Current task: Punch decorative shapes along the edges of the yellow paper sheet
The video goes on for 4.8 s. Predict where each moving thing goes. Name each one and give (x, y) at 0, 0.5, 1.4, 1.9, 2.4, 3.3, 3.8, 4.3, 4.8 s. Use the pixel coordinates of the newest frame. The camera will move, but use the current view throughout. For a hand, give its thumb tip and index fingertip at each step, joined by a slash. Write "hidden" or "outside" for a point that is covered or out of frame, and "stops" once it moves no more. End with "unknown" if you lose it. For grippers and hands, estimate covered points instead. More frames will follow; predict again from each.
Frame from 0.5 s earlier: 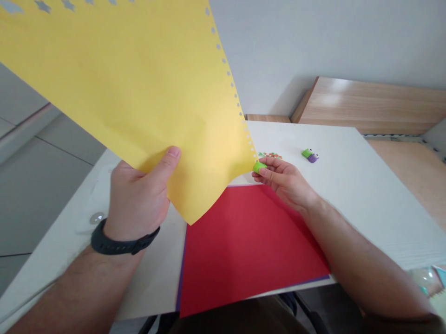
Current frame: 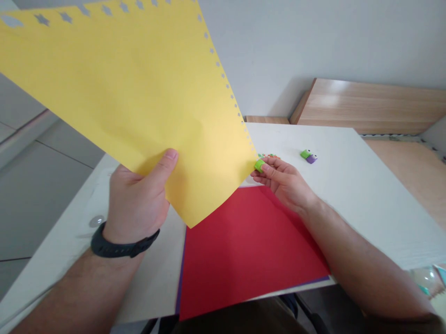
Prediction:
yellow paper sheet: (146, 97) (146, 98) (145, 93) (146, 93) (146, 93) (141, 94) (137, 93) (138, 94) (140, 95)
green craft punch: (259, 165) (259, 164) (261, 161) (261, 161) (260, 161) (263, 160) (272, 155) (274, 156) (278, 156)
left hand: (184, 155)/(171, 134) (185, 155)/(171, 135) (185, 155)/(169, 130) (185, 155)/(173, 133) (186, 156)/(172, 132) (185, 155)/(167, 129) stops
right hand: (263, 166)/(262, 164) (263, 165)/(263, 163) (264, 162)/(264, 160) (262, 162)/(262, 161) (261, 160)/(262, 162) (266, 157)/(263, 159) (274, 151)/(271, 153) (274, 153)/(271, 154) (281, 144)/(277, 161)

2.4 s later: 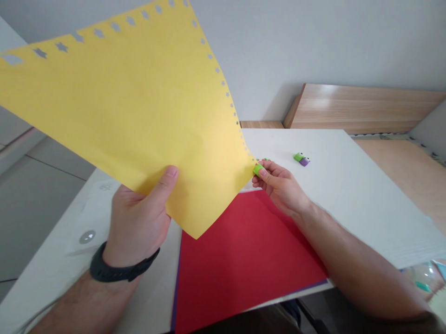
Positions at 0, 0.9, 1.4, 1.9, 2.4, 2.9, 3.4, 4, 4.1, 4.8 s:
yellow paper sheet: (145, 113) (140, 115) (135, 114) (136, 115) (138, 116) (139, 116) (141, 117) (144, 118) stops
green craft punch: (258, 170) (261, 169) (269, 162) (271, 163) (274, 163) stops
right hand: (258, 169)/(259, 170) (263, 166)/(261, 167) (270, 159)/(268, 160) (270, 161)/(268, 162) (277, 151)/(274, 167) (279, 150)/(275, 166) (278, 150)/(273, 166) (278, 152)/(272, 166) (279, 153)/(272, 166) (274, 155)/(277, 169)

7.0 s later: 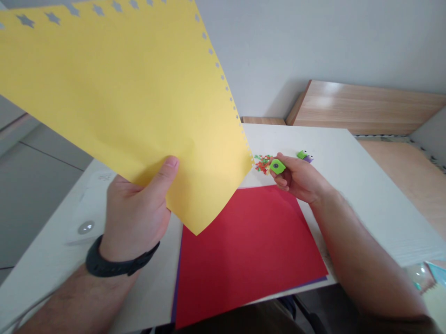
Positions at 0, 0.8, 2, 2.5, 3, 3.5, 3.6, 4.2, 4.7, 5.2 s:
yellow paper sheet: (145, 105) (142, 103) outside outside (30, 100) (140, 120) (163, 125) (231, 201) (230, 239) (231, 247)
green craft punch: (277, 167) (281, 163) hidden (292, 165) stops
purple craft punch: hidden hidden (194, 146) (194, 146) (209, 166) (234, 199) (247, 195) (308, 186) (299, 192) (289, 198)
left hand: (187, 162)/(170, 137) (185, 162)/(170, 139) (33, 122)/(28, 99) unknown
right hand: (276, 153)/(274, 167) (280, 159)/(281, 161) (270, 165)/(275, 156) (208, 162)/(212, 148) unknown

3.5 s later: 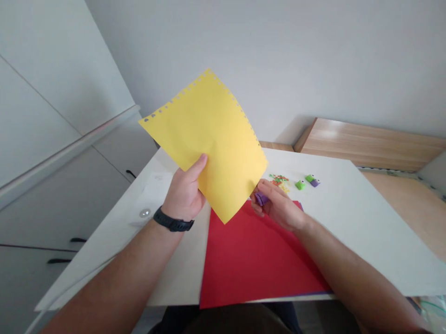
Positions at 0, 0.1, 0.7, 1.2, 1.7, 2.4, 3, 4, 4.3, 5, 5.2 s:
yellow paper sheet: (213, 141) (224, 145) (252, 205) (250, 236) (251, 243) (259, 246) (260, 251) (265, 232) (268, 201) (270, 194) (271, 192)
stack of red and purple paper sheets: (259, 249) (259, 249) (259, 249) (259, 249) (259, 249) (259, 249) (323, 249) (328, 250) (324, 227) (220, 168) (222, 163)
purple craft punch: (261, 199) (271, 197) (315, 198) (308, 203) (300, 207) (314, 220) (313, 210) (330, 207) (347, 202) (350, 221) (354, 224)
left hand: (209, 154)/(207, 142) (218, 159)/(214, 146) (197, 146)/(218, 152) (233, 190)/(228, 184) (239, 204)/(238, 196) (241, 214)/(235, 200) (240, 218)/(234, 206) (242, 202)/(235, 188) (242, 186)/(240, 174) (239, 196)/(231, 174) (238, 195)/(228, 174)
right hand: (258, 188)/(257, 192) (267, 182)/(267, 192) (301, 192)/(297, 194) unknown

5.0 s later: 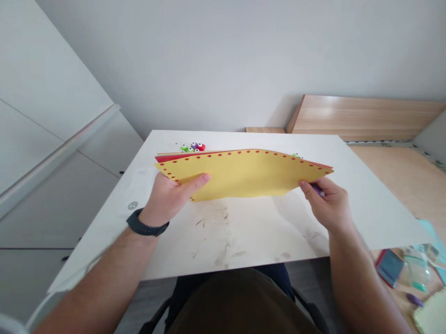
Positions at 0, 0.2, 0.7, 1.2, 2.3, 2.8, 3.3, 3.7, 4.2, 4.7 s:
yellow paper sheet: (242, 174) (243, 172) (238, 178) (233, 210) (229, 216) (229, 214) stops
stack of red and purple paper sheets: (188, 155) (189, 150) (174, 156) hidden hidden hidden (267, 234) stops
purple craft punch: (317, 189) (319, 191) (318, 194) (285, 192) (281, 177) (280, 170) (277, 166) stops
left hand: (210, 178)/(203, 160) (208, 177)/(199, 160) (200, 181)/(196, 165) (203, 188)/(193, 174) (230, 185)/(227, 180) (228, 184)/(226, 181) (223, 176)/(224, 178) (223, 175)/(224, 178) stops
right hand: (302, 183)/(302, 187) (302, 184)/(302, 189) (300, 188)/(300, 193) (278, 194)/(281, 199) (271, 173)/(279, 183) (277, 167)/(277, 162) (274, 162)/(275, 161) (274, 164)/(275, 160) (274, 167)/(274, 163) (274, 168)/(273, 163)

